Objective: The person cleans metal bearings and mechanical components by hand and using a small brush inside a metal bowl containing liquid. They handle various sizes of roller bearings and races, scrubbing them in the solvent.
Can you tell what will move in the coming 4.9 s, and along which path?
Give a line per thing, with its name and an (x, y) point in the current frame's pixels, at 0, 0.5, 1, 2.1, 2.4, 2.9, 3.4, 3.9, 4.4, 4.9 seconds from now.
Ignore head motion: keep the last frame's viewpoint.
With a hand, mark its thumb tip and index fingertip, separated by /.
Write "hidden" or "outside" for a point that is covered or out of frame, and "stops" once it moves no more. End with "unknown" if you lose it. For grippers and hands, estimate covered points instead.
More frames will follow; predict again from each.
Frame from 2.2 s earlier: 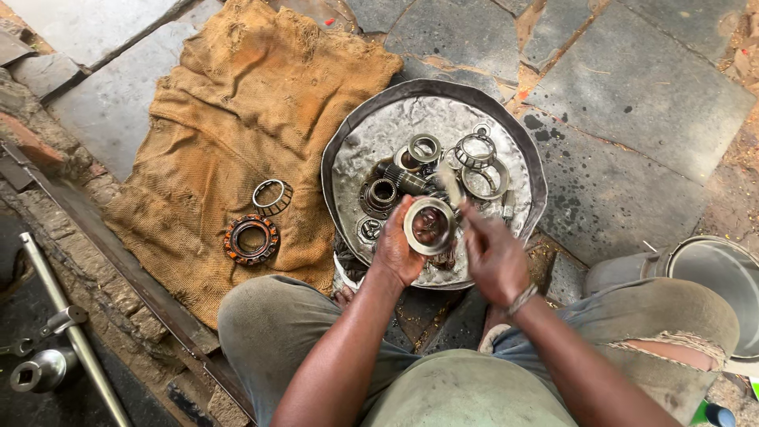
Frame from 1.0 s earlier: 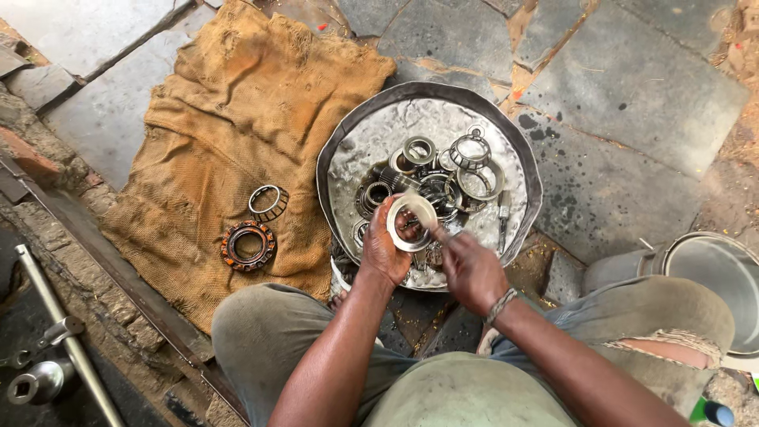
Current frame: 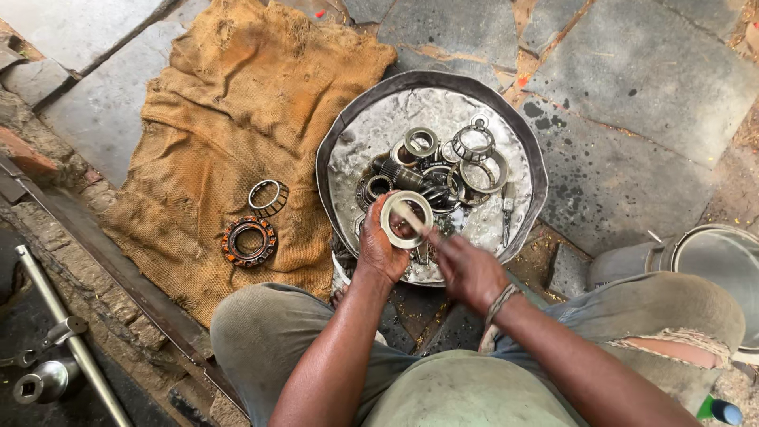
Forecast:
small steel bearing race: (407, 218) (398, 224) (394, 220) (407, 221) (397, 224) (389, 230) (394, 230) (417, 213) (414, 210) (418, 215)
small pale scrubbing brush: (419, 225) (461, 243) (430, 221) (438, 206) (475, 210) (477, 215) (477, 215) hidden hidden hidden
dark oily scrubbing rag: (436, 251) (436, 251) (436, 251) (436, 251) (436, 251) (438, 243) (440, 236) (424, 196) (396, 202) (404, 213)
left hand: (378, 194)/(398, 193) (396, 222)/(386, 205) (417, 237)/(377, 203) (411, 242)/(394, 203) (395, 221)/(389, 213) (401, 243)/(392, 236) (404, 242)/(397, 238) (419, 234)/(415, 225) (430, 232)/(427, 215) (428, 232)/(423, 213)
right hand: (443, 256)/(427, 224) (470, 256)/(466, 248) (449, 240)/(440, 231) (470, 229)/(451, 216) (472, 242)/(477, 224) (453, 239)/(456, 232) (443, 272)/(428, 249) (434, 199)/(426, 196) (421, 173)/(416, 180) (424, 211)/(412, 198)

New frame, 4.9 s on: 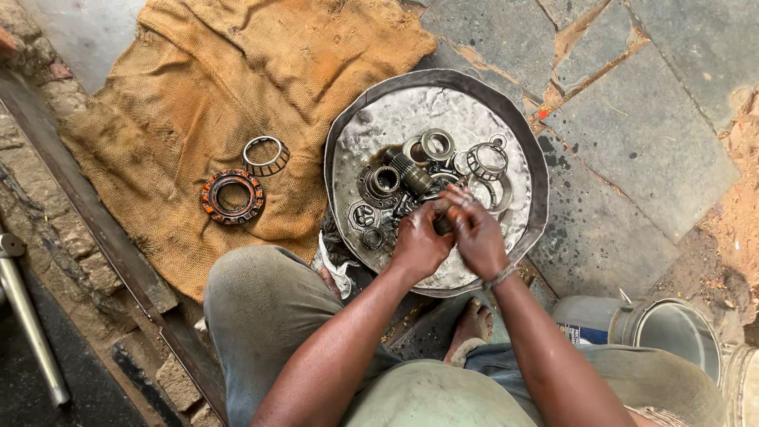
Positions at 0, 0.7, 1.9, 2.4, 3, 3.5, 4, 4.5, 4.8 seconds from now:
small steel bearing race: (441, 216) (446, 220) (477, 227) (467, 230) (463, 244) (467, 218) (459, 217) (379, 203) (342, 211)
dark oily scrubbing rag: (448, 213) (460, 215) hidden hidden (480, 239) (465, 234) (449, 246) (426, 264) (414, 275)
left hand: (448, 235)/(444, 215) (442, 241)/(442, 223) (485, 248)/(472, 241) (486, 253)/(471, 226) (456, 260)/(445, 251) (450, 239)/(442, 214) (440, 234)/(436, 221) (371, 216)/(369, 220) (340, 218)/(333, 226)
right hand: (449, 213)/(440, 197) (460, 234)/(451, 201) (455, 227)/(443, 226) (457, 233)/(450, 236) (471, 245)/(474, 229) (465, 218)/(456, 220) (451, 225)/(441, 236) (436, 259)/(434, 255) (388, 234)/(393, 208)

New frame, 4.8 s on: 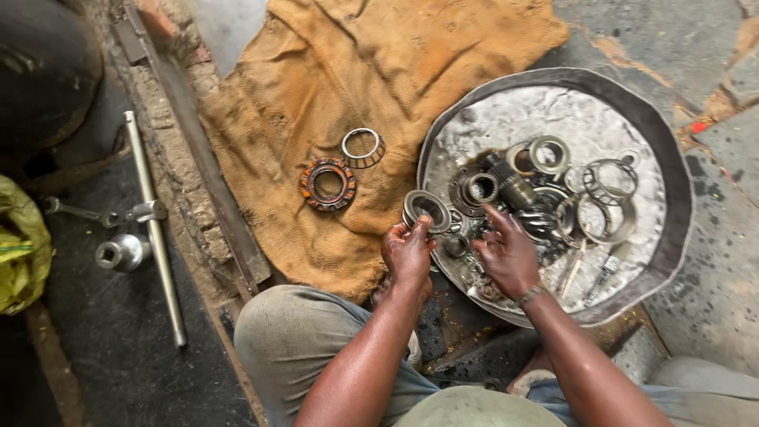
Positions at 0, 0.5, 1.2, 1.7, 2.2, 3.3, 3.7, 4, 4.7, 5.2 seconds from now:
small steel bearing race: (427, 212) (384, 183) (359, 175) stops
dark oily scrubbing rag: (489, 288) (489, 288) (489, 288) (543, 264) hidden (539, 256) (529, 253) (517, 256) (552, 245) (582, 296)
large steel outer race ring: (605, 217) (605, 217) (605, 217) (605, 217) (602, 223) (498, 220) (507, 223) (506, 222) (513, 228) (558, 295)
left hand: (424, 218)/(417, 224) (380, 209)/(380, 208) (429, 221)/(437, 222) (455, 237)/(458, 243) (465, 251)/(465, 257) (469, 250)/(460, 254) (471, 257)/(461, 262) (473, 254)/(462, 261) (481, 255)/(474, 255) (537, 284)/(544, 255)
right hand: (473, 244)/(484, 216) (391, 190)/(389, 186) (531, 275)/(526, 270) (533, 280)/(538, 278) (549, 244)/(567, 241) (521, 277)/(538, 259) (524, 276)/(522, 267) (501, 299)/(495, 285) (531, 257)/(526, 244) (558, 262)/(558, 244)

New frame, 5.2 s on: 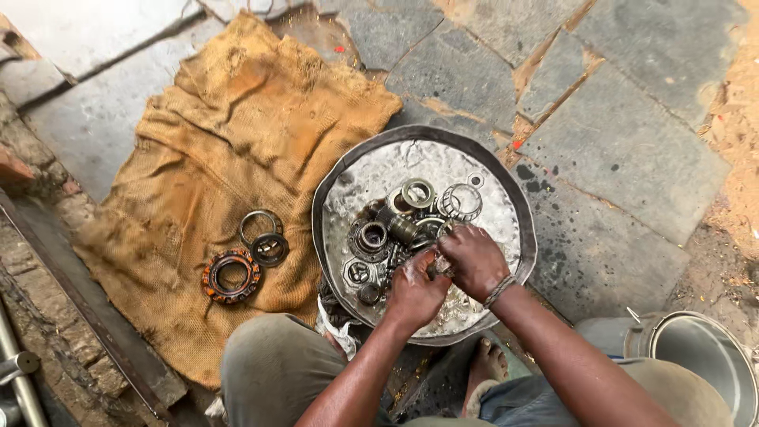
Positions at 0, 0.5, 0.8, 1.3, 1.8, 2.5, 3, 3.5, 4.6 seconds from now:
dark oily scrubbing rag: (444, 253) (450, 243) (454, 237) hidden hidden hidden (452, 243) (441, 236) (448, 236)
large steel outer race ring: (435, 263) (431, 257) (435, 257) (428, 272) (454, 287) (439, 271) (439, 264) (427, 254) (429, 258)
left hand: (440, 282)/(438, 259) (425, 272)/(428, 249) (441, 275)/(443, 261) (419, 277)/(419, 254) (429, 284)/(421, 283) (423, 271)/(415, 250) (401, 232)/(404, 235) (408, 233)/(406, 227) (388, 215)/(391, 220)
right hand: (452, 263)/(447, 250) (451, 251)/(441, 244) (430, 246)/(442, 220) (447, 250)/(433, 239) (453, 249)/(446, 226) (449, 237)/(440, 229) (441, 238)/(444, 230) (433, 231)/(437, 216) (431, 236)/(452, 211)

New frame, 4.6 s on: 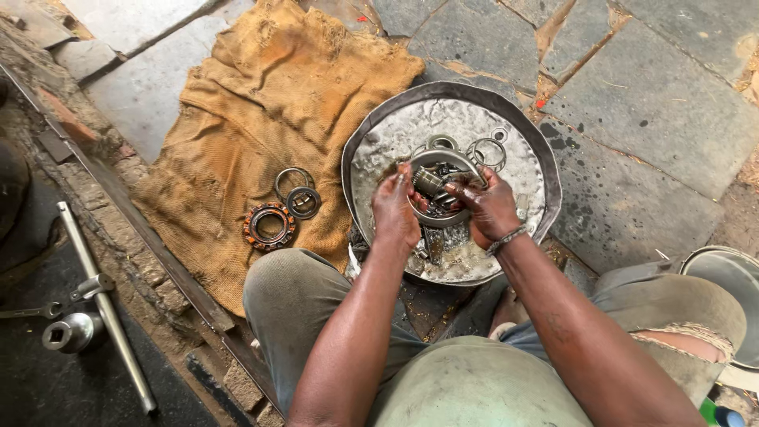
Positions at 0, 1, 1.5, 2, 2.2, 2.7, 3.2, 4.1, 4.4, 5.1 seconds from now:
dark oily scrubbing rag: (463, 187) (453, 206) (453, 168) (444, 180) (446, 183) (433, 193) (440, 186) (457, 239) (452, 250) (453, 255)
large steel outer race ring: (444, 187) (411, 190) (429, 193) (430, 198) (427, 192) (429, 198) (440, 201) (403, 210) (409, 218) (412, 230)
left hand: (406, 170)/(409, 177) (367, 169)/(422, 164) (393, 165)/(435, 164) (410, 172)/(432, 169) (403, 174)/(425, 167) (414, 175)/(433, 180) (410, 174)/(436, 167) (375, 190)/(383, 195) (389, 196)/(399, 199) (403, 202)/(395, 204)
right hand: (446, 187)/(467, 166) (467, 215)/(446, 200) (454, 175)/(445, 156) (446, 191)/(439, 185) (446, 189)/(440, 184) (427, 185)/(421, 184) (438, 175)/(438, 166) (472, 251)/(463, 239) (457, 268)/(448, 261) (447, 256)/(445, 245)

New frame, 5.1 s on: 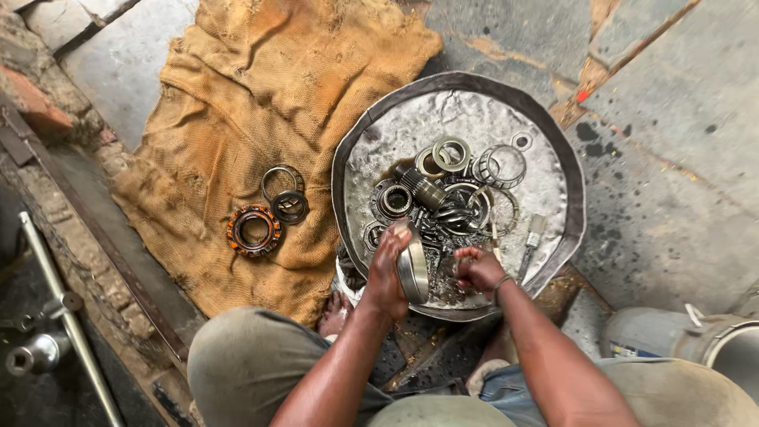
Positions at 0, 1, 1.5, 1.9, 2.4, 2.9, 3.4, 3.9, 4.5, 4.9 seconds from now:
dark oily scrubbing rag: (464, 269) (423, 236) (424, 228) (440, 261) (484, 253) (525, 219) (454, 284) (453, 264) (462, 256) (466, 260)
large steel outer race ring: (412, 263) (428, 268) (435, 255) (425, 243) (451, 241) (484, 252) (454, 264) (454, 260) (455, 255) (452, 264)
left hand: (402, 235)/(396, 225) (418, 217)/(425, 216) (415, 210)/(420, 218) (405, 205)/(419, 214) (410, 207)/(426, 210) (464, 249)/(473, 253) (473, 283)/(478, 268) (469, 275)/(472, 255) (464, 271)/(468, 251) (456, 278)/(458, 243)
right hand: (456, 270)/(455, 256) (409, 231)/(403, 218) (413, 213)/(423, 213) (412, 272)/(421, 267) (451, 271)/(459, 247) (512, 237)/(513, 220) (461, 282)/(432, 256) (452, 276)/(439, 244) (474, 279)/(445, 229) (473, 262)/(449, 232)

